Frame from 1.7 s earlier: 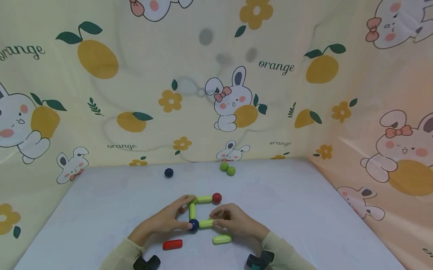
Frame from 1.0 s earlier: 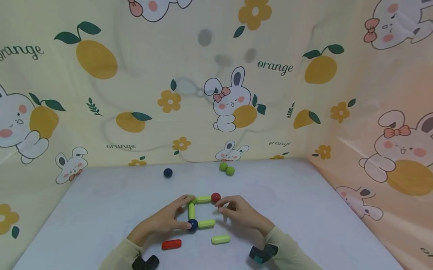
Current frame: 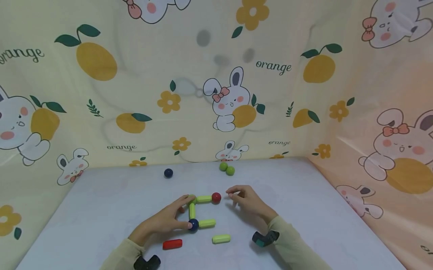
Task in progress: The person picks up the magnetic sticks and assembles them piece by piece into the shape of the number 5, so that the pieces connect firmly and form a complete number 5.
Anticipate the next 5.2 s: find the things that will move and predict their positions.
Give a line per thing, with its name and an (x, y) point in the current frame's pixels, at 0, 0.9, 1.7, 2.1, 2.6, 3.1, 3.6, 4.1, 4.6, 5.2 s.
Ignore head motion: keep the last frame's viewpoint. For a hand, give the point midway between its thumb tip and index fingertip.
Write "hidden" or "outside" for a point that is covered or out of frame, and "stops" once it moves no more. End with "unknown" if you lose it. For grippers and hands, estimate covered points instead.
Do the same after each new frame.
green magnetic ball: (231, 171) (231, 171) (230, 173) (231, 176) (232, 184) (234, 193) (230, 200) (229, 203) (225, 212) (222, 216)
right hand: (231, 194) (237, 174) (233, 172) (234, 175) (235, 183) (237, 193) (234, 199) (231, 203) (228, 212) (225, 216)

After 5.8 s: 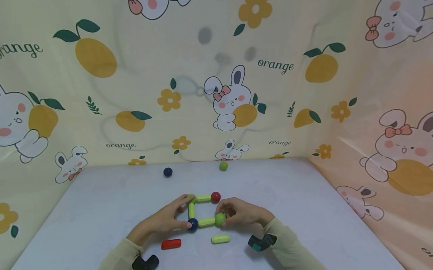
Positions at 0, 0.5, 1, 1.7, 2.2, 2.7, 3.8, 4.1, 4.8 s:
green magnetic ball: (221, 219) (221, 221) (221, 220) (218, 215) (216, 211) stops
magnetic stick-and-ball assembly: (206, 223) (206, 223) (206, 223) (205, 217) (203, 214) stops
right hand: (223, 219) (222, 220) (223, 220) (221, 215) (220, 212) (224, 204) (221, 236) (221, 239) (222, 229)

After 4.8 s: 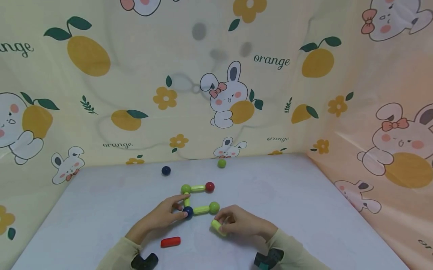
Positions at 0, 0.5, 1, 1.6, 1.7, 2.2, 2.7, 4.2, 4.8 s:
left hand: (194, 205) (194, 205) (194, 205) (194, 205) (193, 205) (194, 205) (193, 205) (192, 203) (172, 180)
right hand: (220, 227) (223, 221) (222, 219) (222, 218) (222, 217) (223, 213) (220, 206) stops

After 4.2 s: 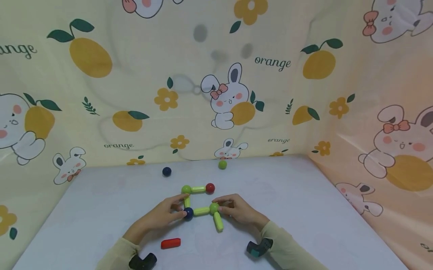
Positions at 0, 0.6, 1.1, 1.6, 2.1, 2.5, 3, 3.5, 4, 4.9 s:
dark blue magnetic ball: (166, 172) (166, 172) (166, 172) (166, 172) (162, 176) (163, 178) (175, 186) (187, 198) (203, 217) (217, 233)
left hand: (192, 204) (172, 181) (165, 169) (171, 172) (170, 176) (170, 175) (183, 184) (195, 196) (210, 217) (224, 235)

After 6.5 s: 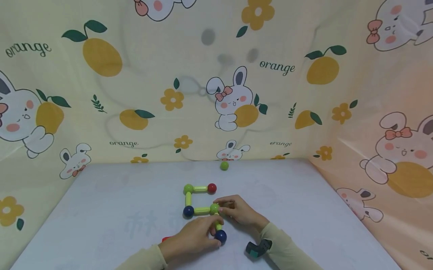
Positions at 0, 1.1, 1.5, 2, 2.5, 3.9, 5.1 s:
red magnetic stick: (166, 239) (166, 239) (166, 239) (172, 240) (178, 240) (205, 239) (205, 239)
left hand: (227, 235) (206, 222) (189, 220) (178, 239) (184, 241) (209, 241) (209, 241)
right hand: (220, 205) (220, 206) (219, 206) (219, 205) (219, 205) (220, 205) (222, 234)

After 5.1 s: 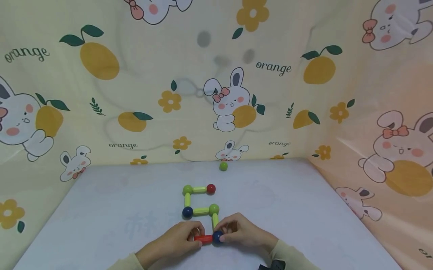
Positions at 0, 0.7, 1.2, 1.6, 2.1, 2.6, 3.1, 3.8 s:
green magnetic ball: (223, 166) (223, 166) (223, 166) (223, 166) (223, 166) (224, 166) (223, 170) (218, 175)
left hand: (208, 242) (208, 217) (212, 186) (214, 172) (227, 168) (232, 168) (232, 171) (224, 178)

